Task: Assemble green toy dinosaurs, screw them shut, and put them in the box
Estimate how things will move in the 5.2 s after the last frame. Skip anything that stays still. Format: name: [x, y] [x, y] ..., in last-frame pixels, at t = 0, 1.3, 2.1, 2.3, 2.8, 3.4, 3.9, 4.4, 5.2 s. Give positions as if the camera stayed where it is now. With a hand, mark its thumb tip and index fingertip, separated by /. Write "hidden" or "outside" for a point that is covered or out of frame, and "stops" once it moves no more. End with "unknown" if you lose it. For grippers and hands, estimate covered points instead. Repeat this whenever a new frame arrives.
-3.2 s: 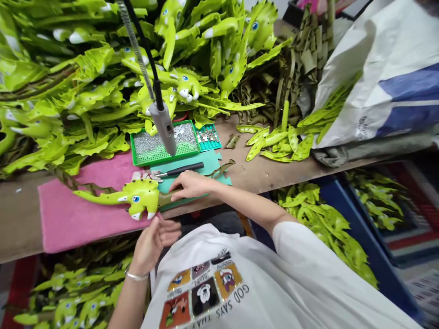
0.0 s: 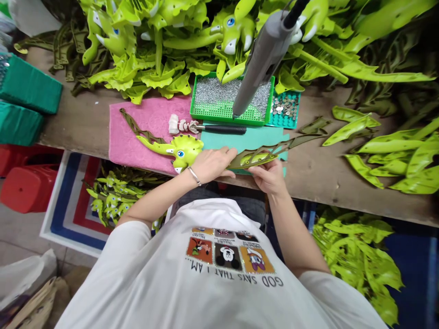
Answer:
green toy dinosaur with olive spine: [187, 152] [186, 143] stops
curved green plastic tail shell: [352, 114] [352, 114] [340, 127] [338, 127] [289, 135] [245, 158] [240, 160] [246, 157] [242, 156]
left hand: [232, 175]/[230, 157] [236, 164]/[230, 156] [232, 147]/[232, 143] [229, 146]/[231, 142] [227, 160]/[233, 150] [223, 155]/[229, 159] [242, 143]/[229, 160] [232, 167]/[226, 160] [221, 163]/[229, 150]
right hand: [247, 168]/[253, 157] [327, 138]/[314, 131] [352, 129]/[348, 117] [350, 126]/[342, 120] [296, 140]/[294, 133] [249, 166]/[243, 158] [245, 165]/[235, 159] [259, 159]/[267, 143] [266, 148]/[264, 155]

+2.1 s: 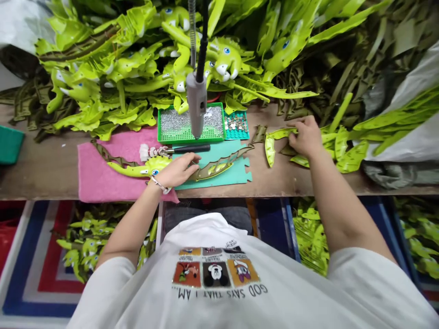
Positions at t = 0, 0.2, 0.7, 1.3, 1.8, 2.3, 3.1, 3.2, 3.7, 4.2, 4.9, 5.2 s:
green toy dinosaur with olive spine: [159, 168] [159, 168] [159, 169] [157, 171] [158, 170] [157, 171] [159, 169] [158, 171] [156, 157] stops
curved green plastic tail shell: [283, 133] [282, 133] [245, 147] [213, 173] [209, 176] [212, 172] [211, 171] [210, 171] [214, 162] [214, 159] [221, 160] [216, 166]
left hand: [199, 165]/[201, 162] [196, 165]/[199, 161] [199, 178]/[203, 167] [195, 173]/[202, 176] [207, 161]/[202, 177] [203, 183]/[199, 177] [195, 181]/[200, 168] [188, 179]/[197, 167] [196, 166]/[202, 146] [203, 163]/[204, 146] [225, 161]/[222, 159] [227, 160]/[226, 160]
right hand: [291, 133]/[286, 126] [289, 132]/[283, 128] [250, 150]/[247, 145] [219, 179]/[211, 173] [215, 178]/[205, 175] [224, 171]/[227, 157] [228, 161]/[230, 166] [226, 164]/[233, 164] [199, 168]/[192, 160] [213, 164]/[210, 149] [228, 162]/[226, 158] [230, 162]/[228, 160]

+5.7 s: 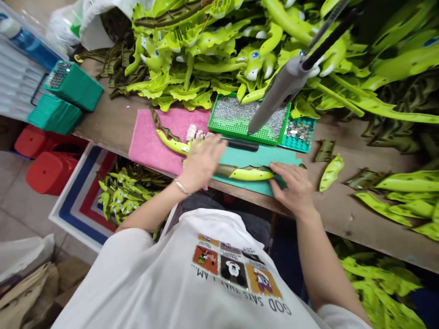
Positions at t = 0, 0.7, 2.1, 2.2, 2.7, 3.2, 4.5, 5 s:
green toy dinosaur with olive spine: [198, 154] [246, 165] [246, 162] [246, 162] [246, 162] [242, 165] [239, 164] [244, 164]
curved green plastic tail shell: [251, 174] [303, 179] hidden hidden [315, 176] stops
left hand: [212, 158]/[224, 144] [224, 164]/[231, 151] [260, 146]/[268, 144] [254, 150]/[264, 147] [230, 173]/[232, 167] [221, 170]/[218, 166] [216, 159]/[219, 149] [218, 160]/[218, 152]
right hand: [271, 178]/[267, 165] [299, 180]/[292, 169] [274, 146]/[266, 148] [275, 149]/[265, 150] [264, 162]/[262, 156] [261, 163]/[252, 154] [235, 163]/[235, 165] [276, 132]/[272, 127]

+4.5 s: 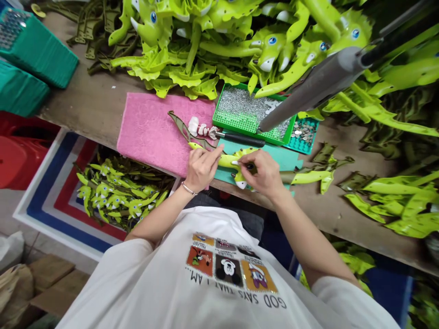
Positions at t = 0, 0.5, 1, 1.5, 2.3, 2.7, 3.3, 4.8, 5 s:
gray electric screwdriver: [314, 89] [314, 89] [314, 89] [314, 89] [314, 89] [314, 89] [314, 89] [228, 108] [224, 113]
left hand: [221, 158]/[224, 146] [225, 160]/[224, 150] [235, 113]/[235, 111] [232, 108]/[238, 110] [234, 109]/[236, 107] [226, 104]/[236, 97] [189, 143]/[191, 140] unknown
right hand: [241, 163]/[241, 165] [284, 131]/[280, 125] [286, 116]/[284, 114] [248, 184]/[250, 185] [280, 167]/[280, 165] [279, 153]/[278, 152] [277, 158]/[276, 155] [188, 129]/[199, 115] [190, 128]/[195, 115]

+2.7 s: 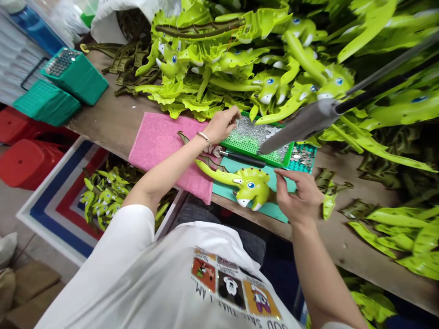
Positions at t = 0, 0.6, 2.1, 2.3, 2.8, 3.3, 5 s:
green toy dinosaur with olive spine: [252, 186] [252, 186] hidden [243, 180] [245, 179] [243, 182] [246, 189]
gray electric screwdriver: [302, 124] [302, 124] [230, 137] [227, 140] [224, 139] hidden [275, 160]
left hand: [231, 128]/[239, 123] [195, 159]/[197, 157] unknown
right hand: [278, 176]/[277, 174] [277, 180]/[276, 176] [197, 149]/[206, 138] [198, 148]/[202, 137] [194, 154]/[199, 145] unknown

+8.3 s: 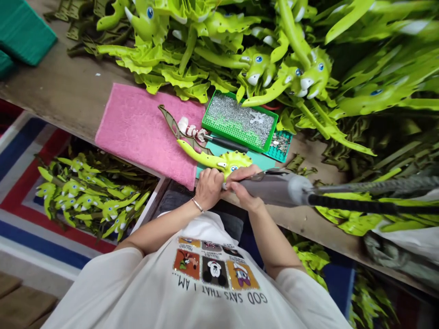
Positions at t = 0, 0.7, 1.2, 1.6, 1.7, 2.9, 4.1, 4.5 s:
green toy dinosaur with olive spine: [234, 166] [229, 167] [217, 164] [216, 161] [216, 160] [195, 154] stops
curved green plastic tail shell: hidden hidden [266, 174] [262, 175] [259, 176] [249, 167] [244, 171] [244, 172]
gray electric screwdriver: [272, 188] [304, 119] [300, 117] [341, 135] [337, 154] [329, 123] [303, 159] [288, 147]
left hand: [224, 180]/[221, 180] [226, 187]/[230, 150] [213, 182]/[218, 147] [225, 180]/[229, 147] [224, 180]/[229, 148] [202, 171]/[208, 139] [229, 175]/[226, 157] [228, 175]/[225, 161]
right hand: [227, 185]/[233, 180] [274, 114]/[276, 114] [267, 114]/[270, 117] [284, 132]/[288, 125] [277, 148]/[281, 139] [293, 114]/[294, 114] [256, 155]/[260, 150] [247, 156]/[248, 149]

